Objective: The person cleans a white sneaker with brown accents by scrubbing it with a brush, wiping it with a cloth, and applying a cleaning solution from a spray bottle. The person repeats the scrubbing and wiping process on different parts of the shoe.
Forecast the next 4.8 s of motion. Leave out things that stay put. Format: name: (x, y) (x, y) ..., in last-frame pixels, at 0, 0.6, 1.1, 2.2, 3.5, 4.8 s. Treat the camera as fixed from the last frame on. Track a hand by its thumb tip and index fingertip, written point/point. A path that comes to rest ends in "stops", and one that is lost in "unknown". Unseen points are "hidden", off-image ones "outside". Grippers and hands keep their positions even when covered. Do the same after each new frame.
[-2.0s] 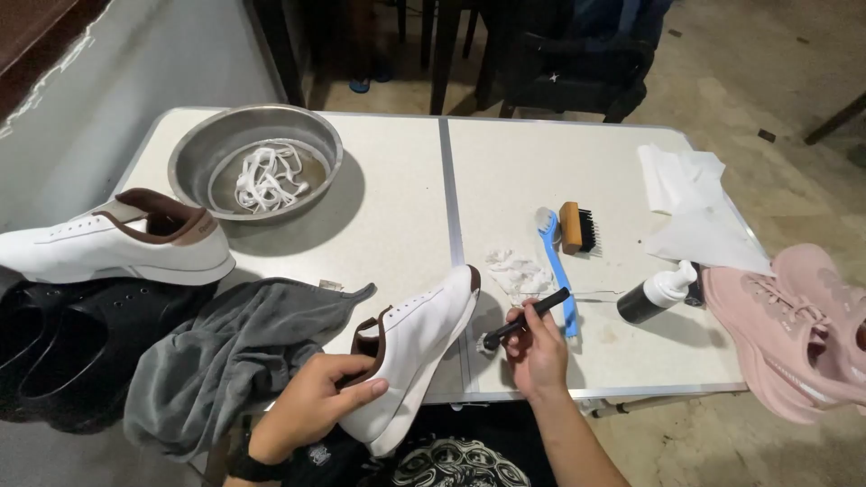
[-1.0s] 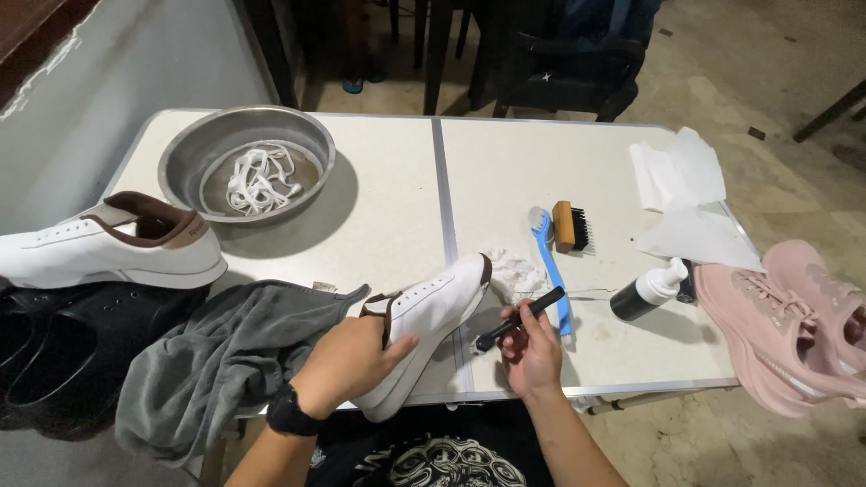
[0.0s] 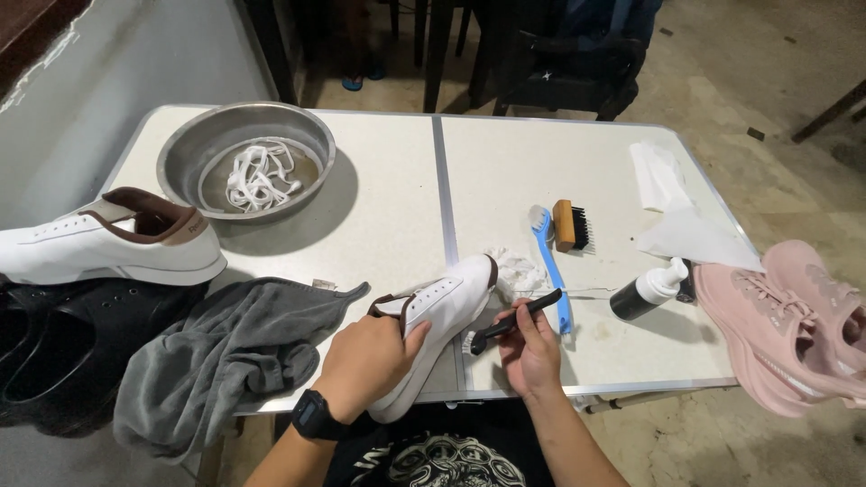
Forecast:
black long-handled brush: (516, 319) (515, 319) (515, 319) (514, 320) (515, 319) (539, 288)
left hand: (427, 325)/(389, 362) (429, 326)/(401, 356) (429, 327)/(400, 360) (429, 326)/(396, 362) (430, 326)/(397, 362) (425, 324)/(402, 350)
right hand: (521, 308)/(518, 305) (518, 309)/(516, 304) (519, 308)/(518, 304) (519, 308)/(518, 303) (519, 308)/(516, 304) (533, 276)/(539, 275)

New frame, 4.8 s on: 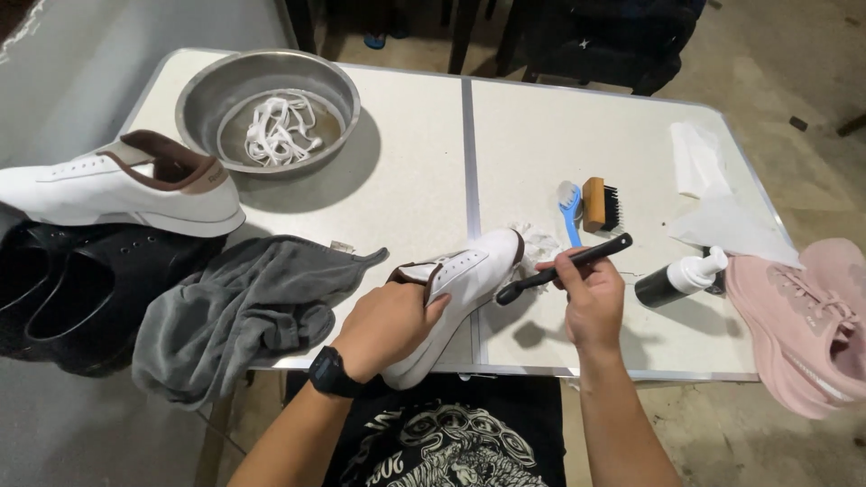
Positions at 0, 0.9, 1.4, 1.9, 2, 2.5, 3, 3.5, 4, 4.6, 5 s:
black long-handled brush: (563, 268) (546, 263) (558, 256) (566, 250) (559, 253) (567, 241) (545, 257) (565, 249) (558, 256) (572, 250) (563, 253)
right hand: (558, 255)/(564, 254) (532, 254)/(539, 252) (544, 243)/(548, 241) (563, 238)/(566, 241) (556, 239)/(560, 243) (566, 228)/(571, 227) (543, 242)/(548, 240) (567, 236)/(569, 237) (551, 241)/(556, 241) (572, 238)/(576, 239) (563, 240)/(567, 241)

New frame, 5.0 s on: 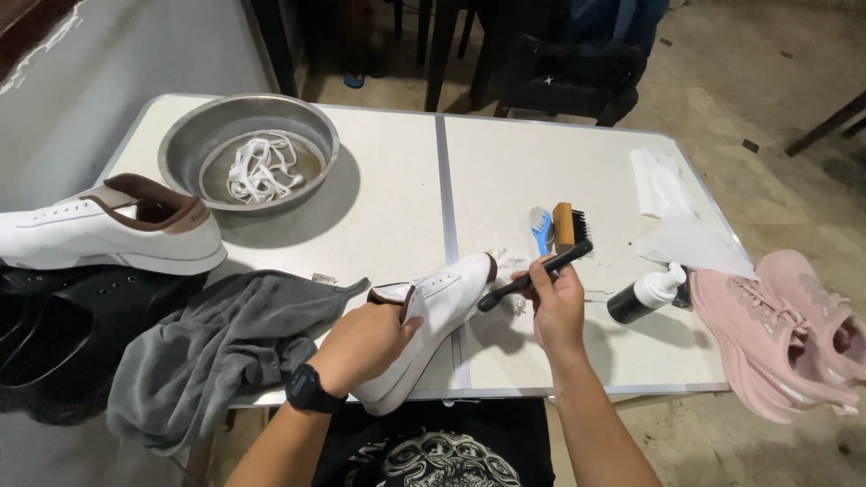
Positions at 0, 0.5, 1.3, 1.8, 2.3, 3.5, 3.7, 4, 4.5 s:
black long-handled brush: (534, 275) (530, 281) (535, 274) (498, 305) (530, 291) (485, 307) (469, 327) (466, 326) (451, 348)
left hand: (412, 318)/(395, 336) (415, 318)/(397, 335) (414, 316)/(398, 333) (415, 317)/(397, 333) (411, 316)/(396, 331) (414, 311)/(397, 332) (415, 310)/(396, 333) (417, 309)/(398, 328) (416, 318)/(401, 319)
right hand: (534, 262)/(538, 263) (524, 268)/(530, 267) (535, 263)/(537, 264) (487, 297)/(490, 296) (523, 280)/(525, 285) (478, 298)/(480, 299) (462, 315)/(466, 316) (463, 315)/(466, 314) (445, 338)/(449, 339)

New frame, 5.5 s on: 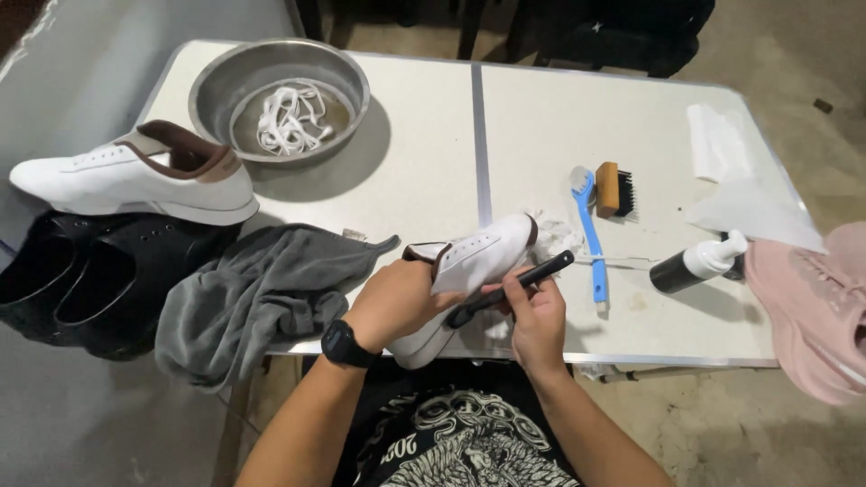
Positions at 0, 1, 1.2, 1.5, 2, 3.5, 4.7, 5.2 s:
white sneaker with brown accents: (460, 280) (462, 276) (462, 279) (458, 273) (281, 222) (361, 257) (315, 202) (354, 249)
black long-handled brush: (510, 287) (505, 312) (492, 325) (563, 286) hidden (512, 281) stops
gray cloth: (257, 298) (257, 298) (257, 298) (257, 298) (257, 298) (388, 225) (449, 287) (426, 272)
left hand: (457, 283)/(429, 292) (451, 280)/(434, 284) (451, 279)/(435, 284) (447, 276)/(431, 278) (285, 247)/(291, 239) (358, 251)/(367, 275) (309, 227)/(328, 256) (345, 224)/(346, 245)
right hand: (506, 275)/(511, 275) (491, 302)/(495, 302) (472, 320)/(478, 318) (557, 273)/(558, 277) (462, 269)/(469, 232) (422, 226)/(393, 197) (502, 272)/(484, 258) (465, 223)/(466, 242)

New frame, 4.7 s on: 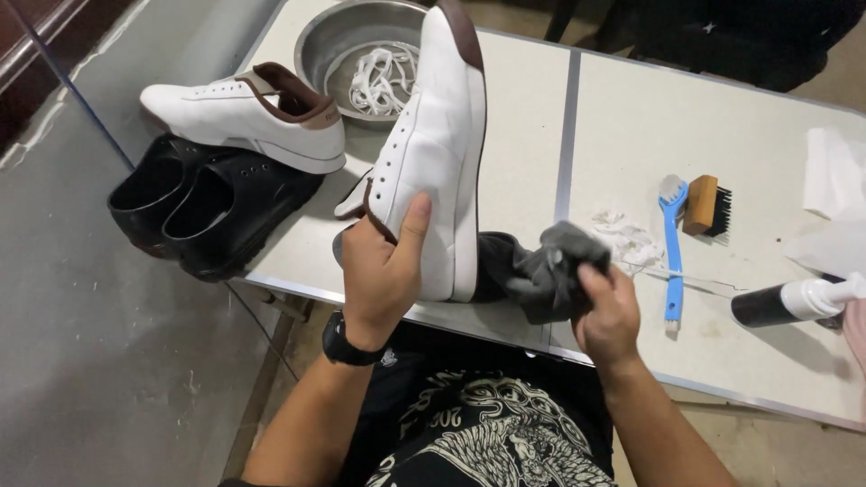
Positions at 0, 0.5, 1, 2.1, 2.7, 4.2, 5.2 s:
white sneaker with brown accents: (430, 162) (437, 218) (443, 224) (447, 227) (445, 227) (425, 201) (493, 238)
gray cloth: (541, 271) (515, 253) (484, 269) (507, 291) (511, 251) (358, 247) (358, 247)
left hand: (423, 186)/(429, 218) (435, 192)/(428, 213) (438, 209)/(431, 230) (438, 208)/(428, 229) (439, 208)/(426, 229) (415, 222)/(418, 211) (495, 267)/(473, 269)
right hand: (581, 268)/(564, 250) (549, 212)/(545, 232) (461, 261)/(459, 249) (460, 313)/(431, 309) (519, 176)/(522, 191) (485, 257)/(469, 228) (762, 286)/(860, 289)

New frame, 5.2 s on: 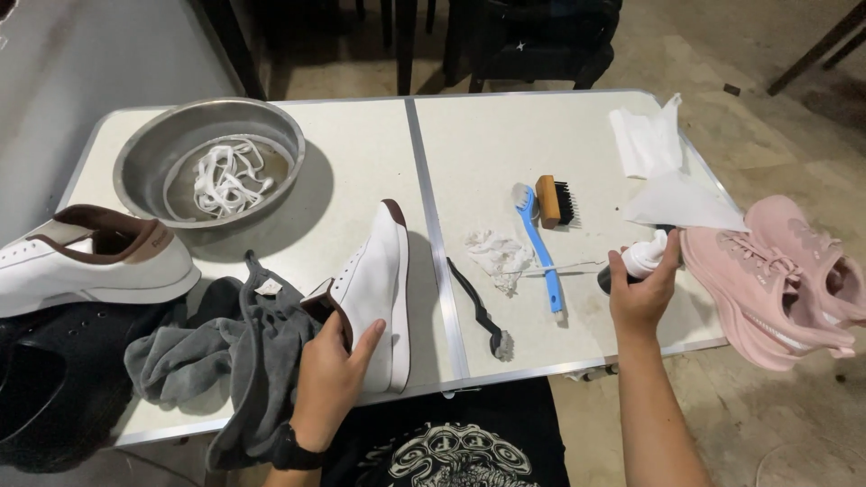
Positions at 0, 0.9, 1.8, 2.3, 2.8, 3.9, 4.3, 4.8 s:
white sneaker with brown accents: (371, 298) (388, 295) (385, 292) (387, 292) (390, 293) stops
black pump bottle with white top: (633, 264) (468, 320) (440, 347) (439, 329) (445, 305) (465, 250) (467, 262) (460, 290)
left hand: (380, 325)/(364, 333) (378, 322)/(360, 312) (371, 315)/(354, 303) (371, 316)/(353, 301) (375, 317)/(358, 305) (375, 320)/(361, 319) stops
right hand: (613, 254)/(673, 234) (453, 346)/(454, 293) (424, 366)/(403, 320) (426, 347)/(410, 311) (435, 330)/(431, 284) (451, 263)/(447, 217) (454, 274)/(449, 235) (450, 303)/(438, 268)

